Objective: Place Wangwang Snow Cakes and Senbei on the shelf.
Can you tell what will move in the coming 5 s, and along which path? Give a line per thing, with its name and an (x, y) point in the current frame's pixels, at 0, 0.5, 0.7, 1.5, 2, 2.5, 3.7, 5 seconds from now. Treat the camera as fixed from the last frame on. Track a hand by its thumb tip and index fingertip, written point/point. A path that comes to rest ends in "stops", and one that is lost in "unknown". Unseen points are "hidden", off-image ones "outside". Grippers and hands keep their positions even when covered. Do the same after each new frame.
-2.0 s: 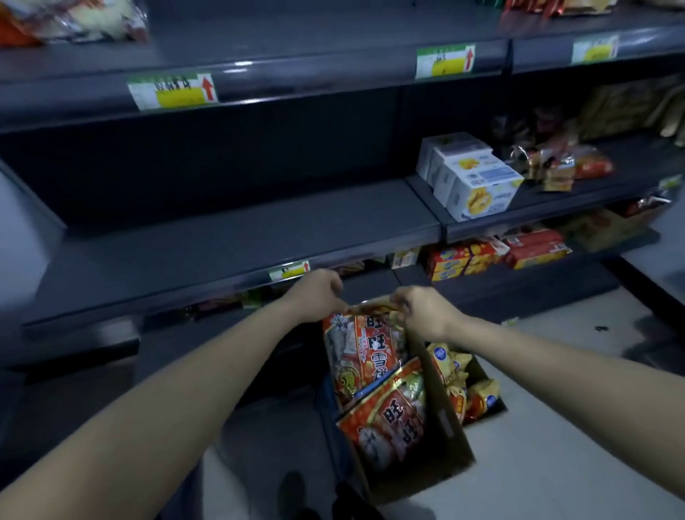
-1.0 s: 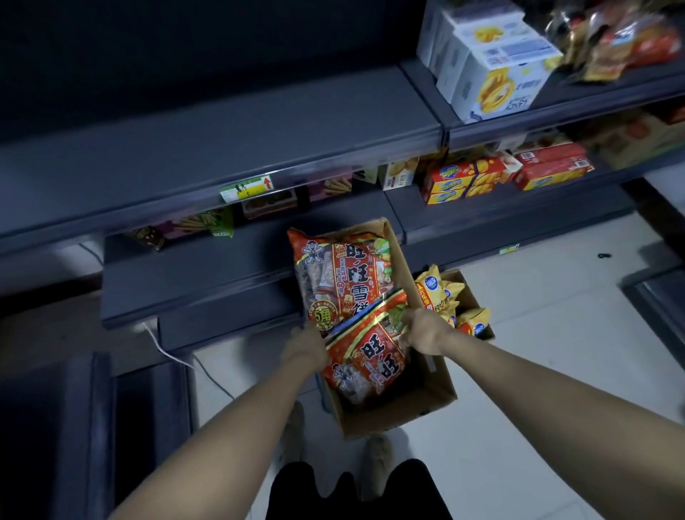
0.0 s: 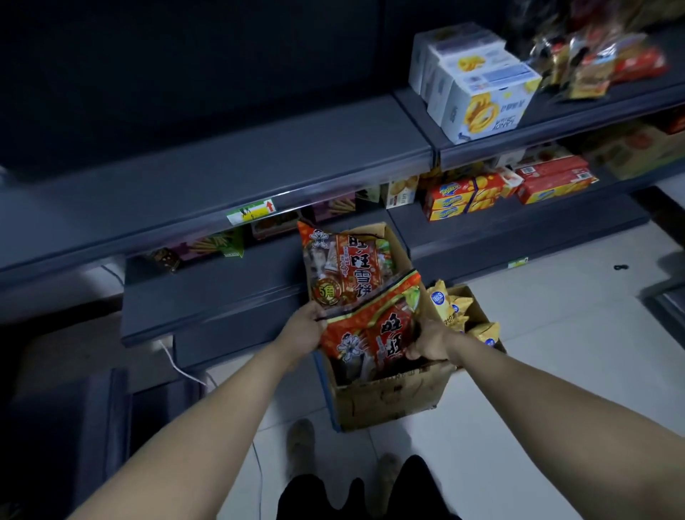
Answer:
red snow cake bag: (370, 330) (364, 345) (375, 350) (372, 349) (375, 353) (378, 360) (371, 338) outside
left hand: (322, 322)/(324, 322) (311, 335)/(318, 336) (328, 341)/(341, 335) (332, 349)/(339, 347) (352, 373)/(347, 364) (341, 384)/(352, 376) (346, 363)/(338, 348) (256, 24)/outside
right hand: (406, 354)/(415, 324) (403, 389)/(415, 348) (403, 393)/(418, 352) (394, 379)/(414, 341) (402, 359)/(401, 329) (402, 360)/(402, 331) (413, 313)/(414, 314) outside

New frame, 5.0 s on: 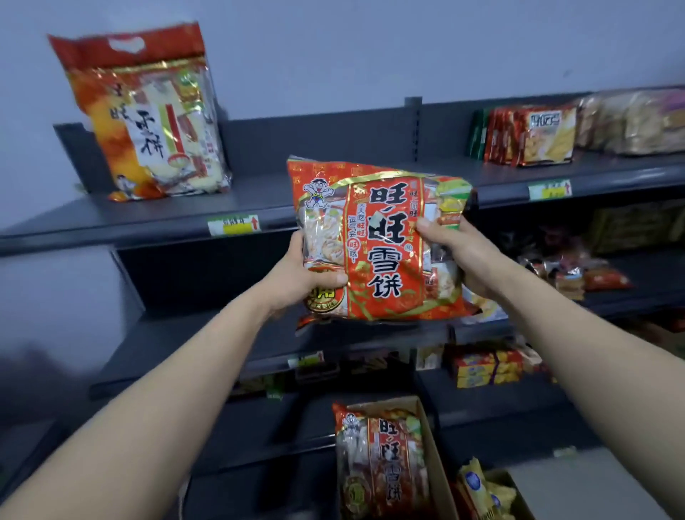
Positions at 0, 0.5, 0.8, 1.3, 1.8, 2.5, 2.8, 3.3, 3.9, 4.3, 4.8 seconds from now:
red snow cake bag: (381, 242) (294, 104) (263, 91) (270, 127) (270, 127) (256, 130) stops
red snow cake bag: (381, 461) (381, 461) (381, 461) (381, 461) (381, 461) (381, 461) (381, 461) (375, 448) (378, 459) (374, 413) (370, 266)
left hand: (346, 281)/(323, 235) (267, 140)/(235, 91) (249, 127)/(208, 83) (256, 150)/(231, 118) (258, 152)/(225, 130) (313, 197)/(313, 183) (360, 347)/(357, 338) (348, 440)/(344, 443) (360, 430)/(362, 428) (351, 384)/(353, 378) (342, 259)/(336, 228)
right hand: (410, 226)/(410, 217) (312, 97)/(331, 68) (282, 94)/(292, 82) (296, 152)/(306, 125) (294, 156)/(314, 120) (335, 201)/(331, 191) (377, 351)/(375, 343) (392, 447)/(402, 435) (400, 458)/(412, 445) (407, 435)/(401, 421) (411, 267)/(416, 244)

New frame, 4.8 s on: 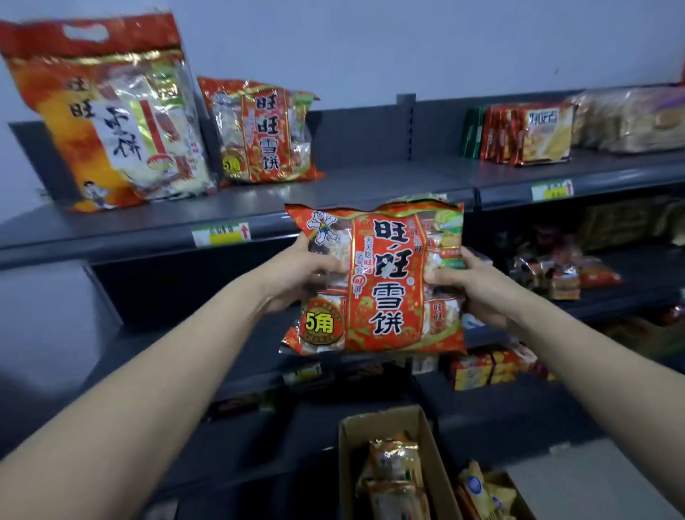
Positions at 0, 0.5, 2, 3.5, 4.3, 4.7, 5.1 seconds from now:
red snow cake bag: (378, 279) (277, 98) (249, 151) stops
yellow senbei packet: (398, 502) (398, 502) (398, 502) (396, 517) (409, 398) (449, 233) (395, 82)
left hand: (348, 273)/(339, 237) (235, 107)/(189, 51) (330, 238)/(326, 221) (383, 498)/(382, 496) (391, 384)/(392, 375) (429, 237)/(419, 220) (381, 129)/(370, 113)
right hand: (421, 278)/(424, 252) (304, 93)/(319, 68) (350, 234)/(342, 226) (400, 484)/(415, 469) (424, 395)/(422, 381) (457, 253)/(456, 248) (420, 107)/(422, 93)

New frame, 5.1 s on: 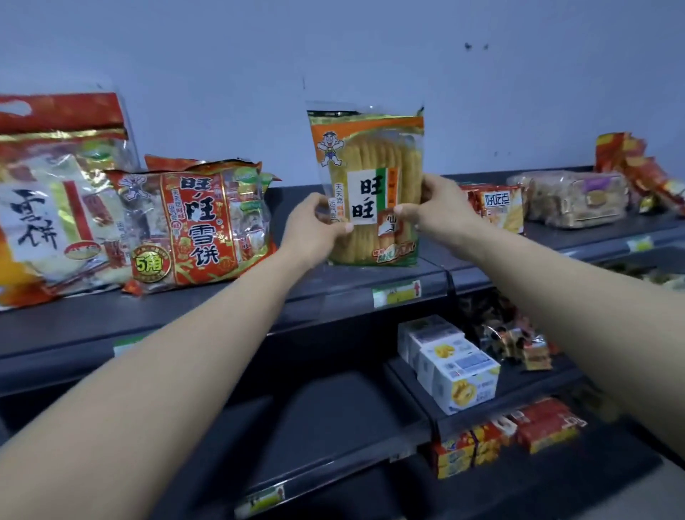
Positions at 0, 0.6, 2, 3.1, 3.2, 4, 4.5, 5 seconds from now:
yellow senbei packet: (369, 188) (343, 199) (351, 206) (351, 206) (351, 206) (351, 206) (351, 206) hidden
yellow senbei packet: outside outside outside outside outside outside (418, 350) (370, 189)
left hand: (352, 224)/(339, 206) (328, 217)/(315, 212) (371, 282)/(376, 272) outside outside outside/(361, 514) (396, 378)/(381, 344) (350, 207)/(344, 200)
right hand: (393, 205)/(393, 189) (355, 218)/(354, 210) (406, 283)/(393, 280) outside outside outside (435, 361)/(446, 361) (390, 199)/(392, 197)

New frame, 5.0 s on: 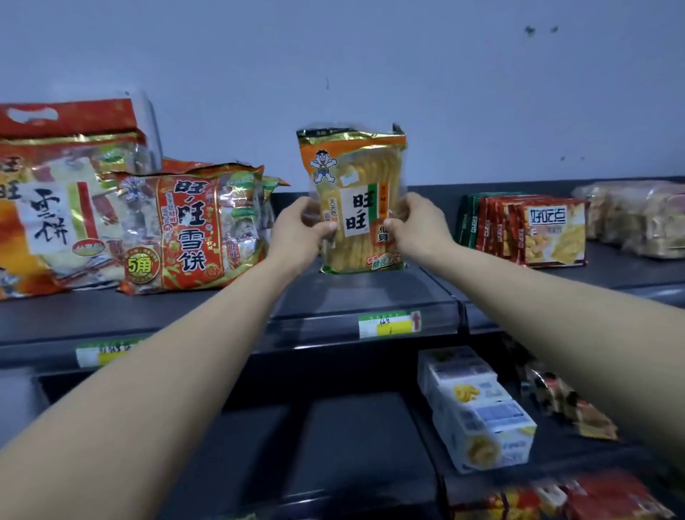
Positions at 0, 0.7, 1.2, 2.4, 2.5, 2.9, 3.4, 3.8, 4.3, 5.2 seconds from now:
yellow senbei packet: (356, 201) (343, 207) (341, 208) (327, 280) stops
yellow senbei packet: outside outside outside outside outside outside outside outside outside (341, 206)
left hand: (335, 221)/(329, 213) (327, 219)/(314, 223) (328, 229)/(314, 235) (345, 439)/(343, 426) outside/(331, 509) outside outside outside outside (336, 234)/(307, 207)
right hand: (386, 213)/(391, 210) (360, 231)/(366, 225) (359, 244)/(365, 230) (373, 440)/(358, 429) outside outside outside outside outside (379, 234)/(369, 214)

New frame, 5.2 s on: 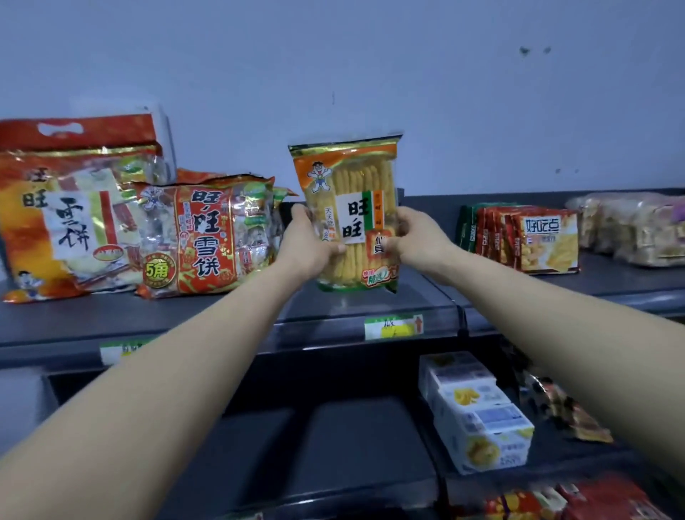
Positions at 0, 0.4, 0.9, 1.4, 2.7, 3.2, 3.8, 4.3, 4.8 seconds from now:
yellow senbei packet: (350, 214) (353, 229) (352, 224) (351, 221) (337, 220) (340, 225) (327, 245) hidden hidden
left hand: (344, 241)/(318, 215) (339, 249)/(323, 225) (332, 248)/(321, 218) (332, 253)/(319, 216) (319, 265)/(305, 234) (323, 272)/(303, 246) (336, 379)/(331, 358) outside outside
right hand: (384, 241)/(375, 222) (379, 240)/(375, 230) (371, 252)/(370, 220) (371, 265)/(377, 218) (364, 266)/(364, 257) (366, 264)/(372, 253) (364, 380)/(363, 361) outside outside

